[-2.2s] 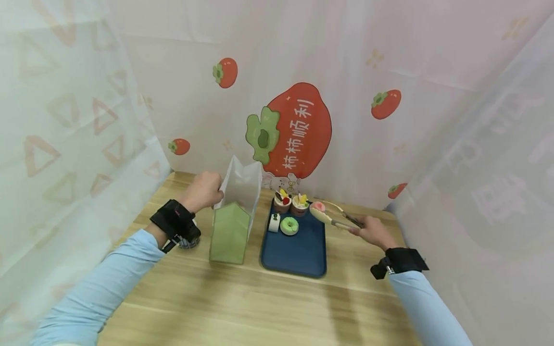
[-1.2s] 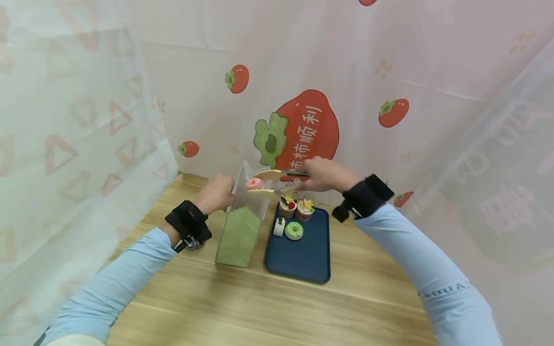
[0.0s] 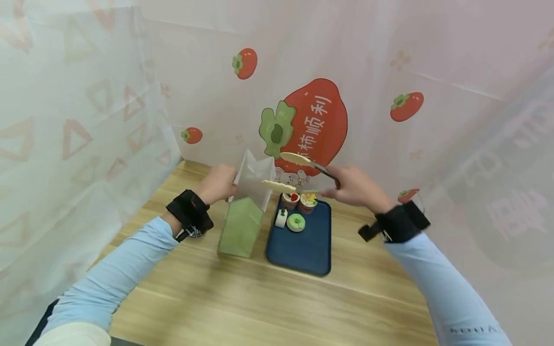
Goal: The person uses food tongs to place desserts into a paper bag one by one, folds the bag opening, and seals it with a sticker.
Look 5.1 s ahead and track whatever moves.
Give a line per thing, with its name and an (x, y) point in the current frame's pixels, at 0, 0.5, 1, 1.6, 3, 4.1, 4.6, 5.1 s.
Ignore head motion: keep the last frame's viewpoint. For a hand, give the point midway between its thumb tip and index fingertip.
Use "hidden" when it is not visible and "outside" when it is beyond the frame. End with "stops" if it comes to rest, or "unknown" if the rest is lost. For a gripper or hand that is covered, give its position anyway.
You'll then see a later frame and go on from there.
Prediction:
food tongs with cream tips: hidden (318, 236) (316, 234) (324, 192) hidden (317, 208) (300, 231) (297, 232)
green donut: (296, 222) (296, 222) (297, 224) (298, 177) hidden hidden hidden hidden

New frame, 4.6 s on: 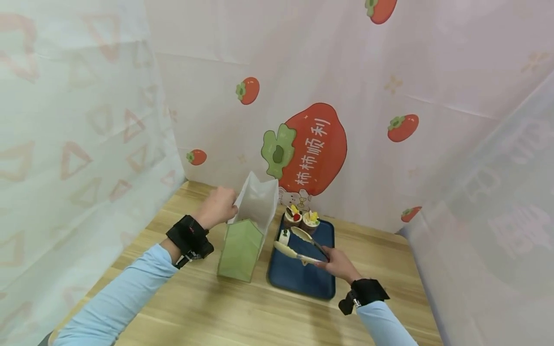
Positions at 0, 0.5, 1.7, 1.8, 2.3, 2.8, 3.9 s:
food tongs with cream tips: (303, 249) (300, 250) (290, 199) (281, 201) (252, 214) hidden (336, 228)
white cake slice: (284, 236) (286, 238) (265, 194) (259, 199) hidden hidden hidden
left hand: (226, 208) (227, 209) (233, 208) (233, 207) (238, 208) (237, 206) (227, 207)
right hand: (313, 256) (307, 263) (297, 204) (292, 206) (258, 211) (258, 210) (347, 241)

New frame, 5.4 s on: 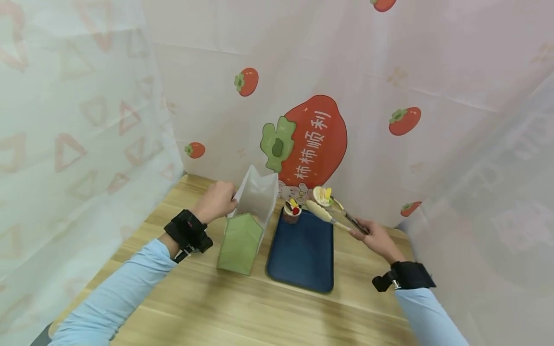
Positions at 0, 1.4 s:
food tongs with cream tips: (338, 215) (259, 193)
cupcake with yellow and green topping: (322, 199) (245, 198)
right hand: (347, 226) (270, 180)

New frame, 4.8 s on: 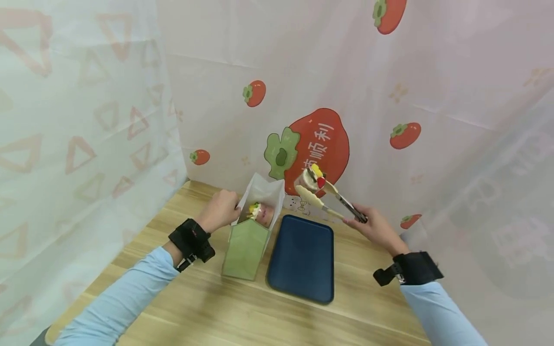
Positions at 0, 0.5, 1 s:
food tongs with cream tips: (332, 201) (295, 194) (277, 206)
cupcake with red berry topping: (311, 180) (269, 189) (257, 211)
right hand: (340, 216) (310, 202) (294, 201)

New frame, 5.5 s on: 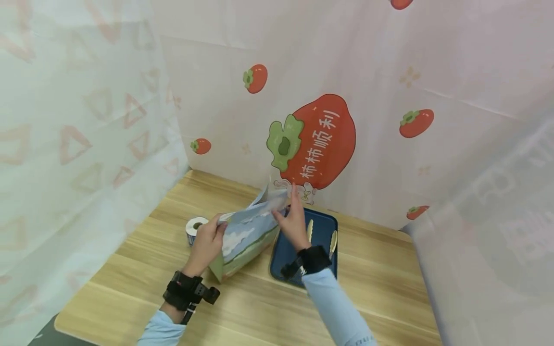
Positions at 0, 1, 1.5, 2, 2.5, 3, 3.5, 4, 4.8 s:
landscape-print paper bag with green sides: (248, 235) (239, 242) (236, 246) (255, 290) (296, 298) (296, 298) (299, 300) (297, 300) (313, 302)
left hand: (225, 222) (208, 234) (204, 227) (225, 260) (267, 276) (269, 278) (283, 284) (289, 284) (304, 287)
right hand: (275, 198) (261, 208) (267, 217) (296, 267) (344, 292) (339, 300) (335, 301) (311, 288) (334, 294)

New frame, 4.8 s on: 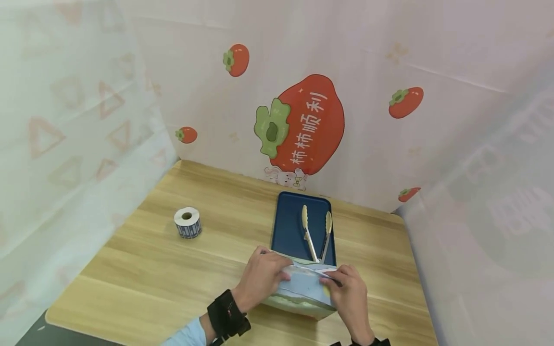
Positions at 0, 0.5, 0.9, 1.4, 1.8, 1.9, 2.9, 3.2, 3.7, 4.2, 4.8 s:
left hand: (289, 273) (293, 273) (270, 262) (201, 212) (176, 200) (175, 201) (181, 223) stops
right hand: (318, 279) (329, 282) (316, 267) (280, 207) (231, 159) (224, 159) (196, 220) stops

